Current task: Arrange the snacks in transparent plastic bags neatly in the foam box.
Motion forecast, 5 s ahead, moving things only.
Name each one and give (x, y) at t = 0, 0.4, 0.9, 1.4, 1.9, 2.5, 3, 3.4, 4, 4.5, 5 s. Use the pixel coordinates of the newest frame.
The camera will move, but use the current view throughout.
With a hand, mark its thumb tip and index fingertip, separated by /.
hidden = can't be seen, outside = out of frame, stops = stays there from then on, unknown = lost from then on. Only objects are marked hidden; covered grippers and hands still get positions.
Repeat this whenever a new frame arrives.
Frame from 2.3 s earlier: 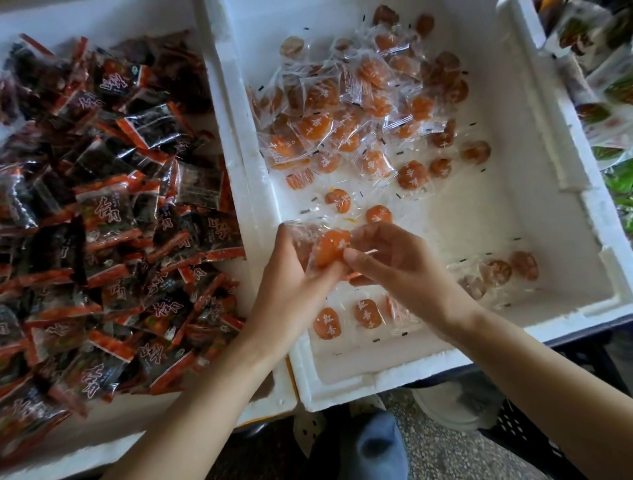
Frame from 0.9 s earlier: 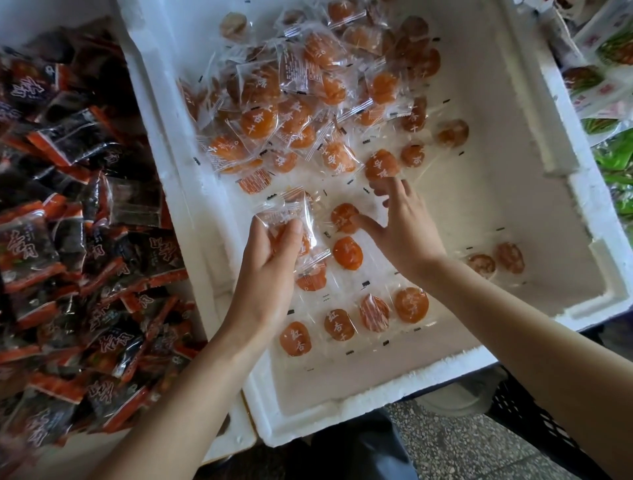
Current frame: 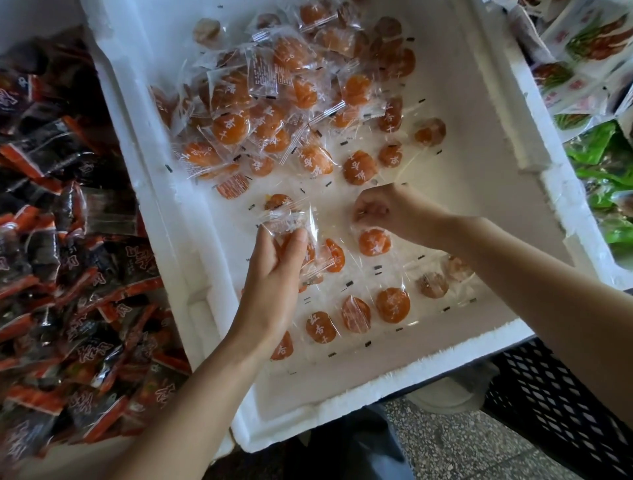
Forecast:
small brownish apricot in clear wrapper: hidden hidden (413, 208) (402, 232) stops
oval brownish apricot in clear wrapper: (295, 242) (320, 248) (337, 247) (354, 243) (442, 208) (445, 209) (440, 210) hidden hidden hidden (434, 214)
bunch of clear-wrapped apricots: hidden hidden hidden hidden hidden hidden hidden hidden (250, 117) (241, 180) (194, 228)
left hand: (302, 223)/(311, 226) (339, 233)/(334, 229) (353, 242)/(347, 232) (376, 257)/(363, 229) (437, 228)/(429, 190) (399, 245)/(404, 201) (402, 238)/(407, 194) (338, 180)/(343, 150) (260, 123)/(243, 90) (229, 165)/(240, 170) (210, 215)/(218, 207)
right hand: (355, 224)/(351, 220) (358, 188)/(352, 191) (419, 185)/(413, 173) (405, 187)/(403, 174) (443, 197)/(444, 186) (443, 185)/(431, 183) (444, 192)/(425, 182) (386, 151)/(388, 107) (318, 101)/(314, 82) (323, 119)/(325, 118) (275, 216)/(259, 197)

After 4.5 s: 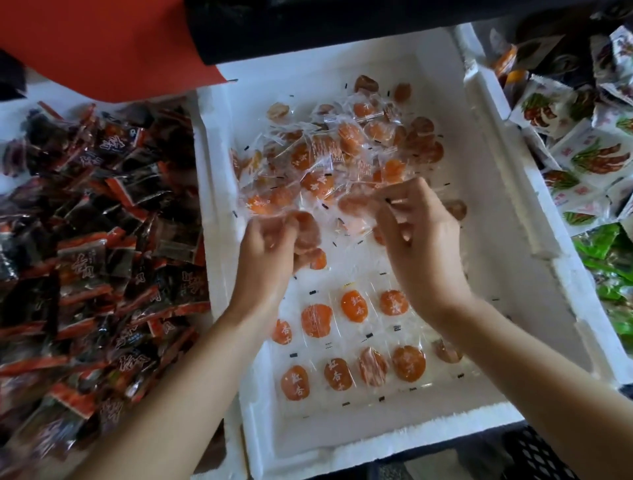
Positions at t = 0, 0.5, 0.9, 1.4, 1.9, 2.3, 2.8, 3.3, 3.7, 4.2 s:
large apricot in clear wrapper: hidden hidden hidden (421, 271) (486, 272) (478, 274) (480, 273) stops
orange apricot in clear wrapper: (388, 232) (388, 232) (388, 232) (388, 232) (388, 232) (388, 232) (388, 232) (388, 232) (399, 256) (340, 267)
orange apricot in clear wrapper: (416, 224) (416, 224) (416, 224) (416, 224) (416, 224) (416, 224) (416, 224) (427, 225) (393, 231) (388, 235)
bunch of clear-wrapped apricots: (295, 232) (254, 266) (212, 268) (296, 274) (392, 284) (402, 285) (362, 287) (339, 280) (350, 282) (327, 283)
left hand: (288, 219)/(296, 223) (272, 258)/(274, 251) (234, 261)/(227, 243) (320, 267)/(298, 253) (419, 283)/(396, 268) (429, 284)/(403, 266) (383, 281)/(367, 268) (361, 272)/(345, 261) (346, 256)/(355, 260) (355, 276)/(338, 254)
right hand: (374, 198)/(374, 196) (320, 265)/(310, 248) (280, 274)/(278, 241) (415, 262)/(422, 240) (519, 279)/(509, 251) (490, 283)/(481, 257) (440, 250)/(446, 217) (426, 222)/(436, 221) (409, 256)/(416, 244) (386, 237)/(389, 215)

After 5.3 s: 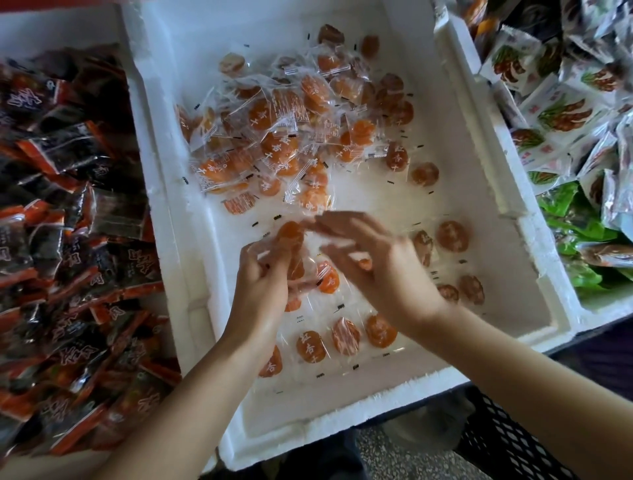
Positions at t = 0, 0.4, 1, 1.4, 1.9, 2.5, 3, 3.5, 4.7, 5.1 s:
orange apricot in clear wrapper: (290, 238) (285, 242) (205, 284) (188, 302) (208, 317) (312, 324) (305, 350) hidden hidden hidden
large apricot in clear wrapper: hidden (316, 248) (286, 333) (269, 366) stops
bunch of clear-wrapped apricots: (290, 263) (278, 276) (212, 328) (197, 347) (189, 352) (205, 346) (222, 349) (275, 343) hidden hidden
orange apricot in clear wrapper: hidden hidden hidden hidden hidden hidden hidden hidden (370, 283) (381, 327)
left hand: (294, 229)/(291, 232) (284, 262)/(284, 250) (202, 311)/(201, 274) (178, 328)/(184, 287) (205, 335)/(200, 309) (235, 325)/(218, 303) (250, 335)/(237, 317) (298, 349)/(292, 322) (360, 327)/(346, 289) (357, 347)/(356, 295)
right hand: (323, 245)/(311, 222) (304, 283)/(335, 205) (286, 319)/(286, 315) (268, 355)/(266, 340) (244, 302)/(236, 290) (302, 323)/(295, 313) (294, 345)/(282, 310) (303, 319)/(302, 312) (381, 265)/(376, 257) (374, 301)/(373, 295)

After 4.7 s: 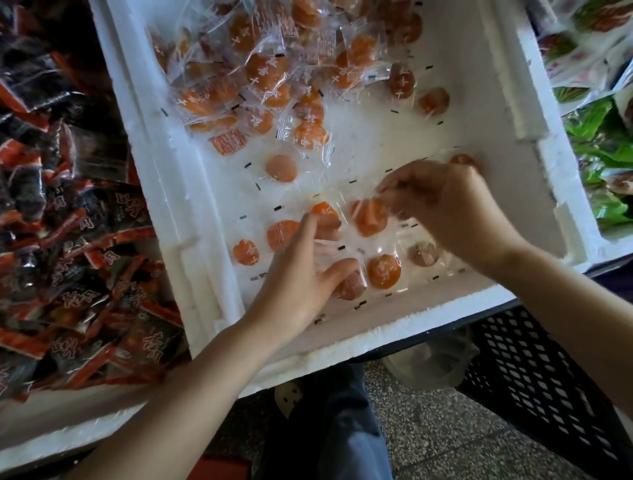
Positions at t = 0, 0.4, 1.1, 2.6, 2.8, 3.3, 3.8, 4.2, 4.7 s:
orange apricot in clear wrapper: (369, 216) (384, 268) stops
bunch of clear-wrapped apricots: hidden hidden hidden (179, 171) (177, 162) (181, 150) (156, 150) (159, 158) (271, 189)
orange apricot in clear wrapper: hidden hidden hidden hidden hidden (194, 33) (220, 45) (200, 56) (397, 231)
left hand: (359, 263)/(344, 226) (358, 287)/(357, 236) (292, 178)/(276, 144) (192, 159)/(185, 136) (188, 146)/(179, 128) (181, 87)/(212, 137) (171, 137)/(155, 121) (174, 144)/(156, 122) (290, 182)/(276, 173)
right hand: (381, 196)/(376, 188) (376, 242)/(375, 236) (338, 159)/(340, 115) (236, 60)/outside (242, 57)/(255, 5) (198, 179)/(192, 141) (205, 70)/(233, 11) (201, 63)/(212, 46) (380, 215)/(381, 214)

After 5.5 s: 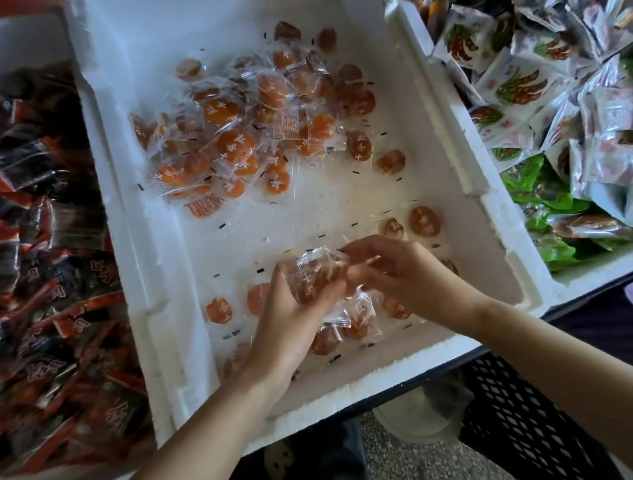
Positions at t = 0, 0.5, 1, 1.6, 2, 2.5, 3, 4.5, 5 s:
bunch of clear-wrapped apricots: (316, 274) (324, 289) (340, 292) (347, 289) (344, 302) (356, 293) (362, 295) hidden hidden
brownish apricot in clear wrapper: hidden hidden hidden hidden hidden hidden (470, 252) (454, 274) (454, 274)
left hand: (350, 275)/(322, 255) (348, 264)/(314, 249) (355, 274)/(307, 248) (372, 272)/(361, 267) (342, 241)/(338, 256) (397, 303)/(373, 266) (375, 286)/(381, 274) (381, 244)/(378, 213) (371, 249)/(370, 214)
right hand: (345, 271)/(336, 252) (424, 258)/(421, 232) (443, 262)/(423, 244) (362, 305)/(351, 254) (382, 269)/(390, 262) (388, 288)/(382, 244) (458, 237)/(454, 231) (423, 196)/(413, 174) (423, 200)/(398, 189)

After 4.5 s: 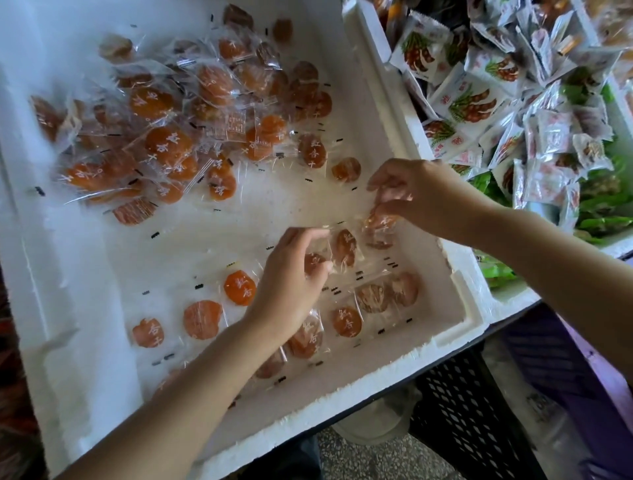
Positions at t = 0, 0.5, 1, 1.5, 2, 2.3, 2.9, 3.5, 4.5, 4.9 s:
dark apricot in clear wrapper: (312, 150) (312, 150) (312, 150) (329, 149) (287, 202) (273, 214) (200, 213) (182, 232) (136, 265) (30, 282)
orange apricot in clear wrapper: hidden hidden hidden hidden hidden hidden (248, 204) (239, 203) (146, 255) (20, 272)
orange apricot in clear wrapper: hidden hidden hidden hidden hidden hidden hidden (251, 152) (274, 207) (187, 271)
left hand: (330, 259)/(328, 225) (321, 262)/(322, 224) (285, 154)/(285, 95) (280, 129)/(282, 115) (264, 180)/(269, 181) (256, 220)/(256, 200) (218, 211)/(218, 210) (196, 230)/(193, 225) (184, 265)/(168, 244) (91, 283)/(84, 245)
right hand: (373, 212)/(364, 188) (375, 213)/(352, 198) (302, 166)/(314, 118) (321, 152)/(332, 131) (288, 193)/(293, 176) (278, 215)/(281, 208) (267, 137)/(287, 110) (249, 192)/(253, 187) (255, 215)/(269, 198) (184, 266)/(177, 246)

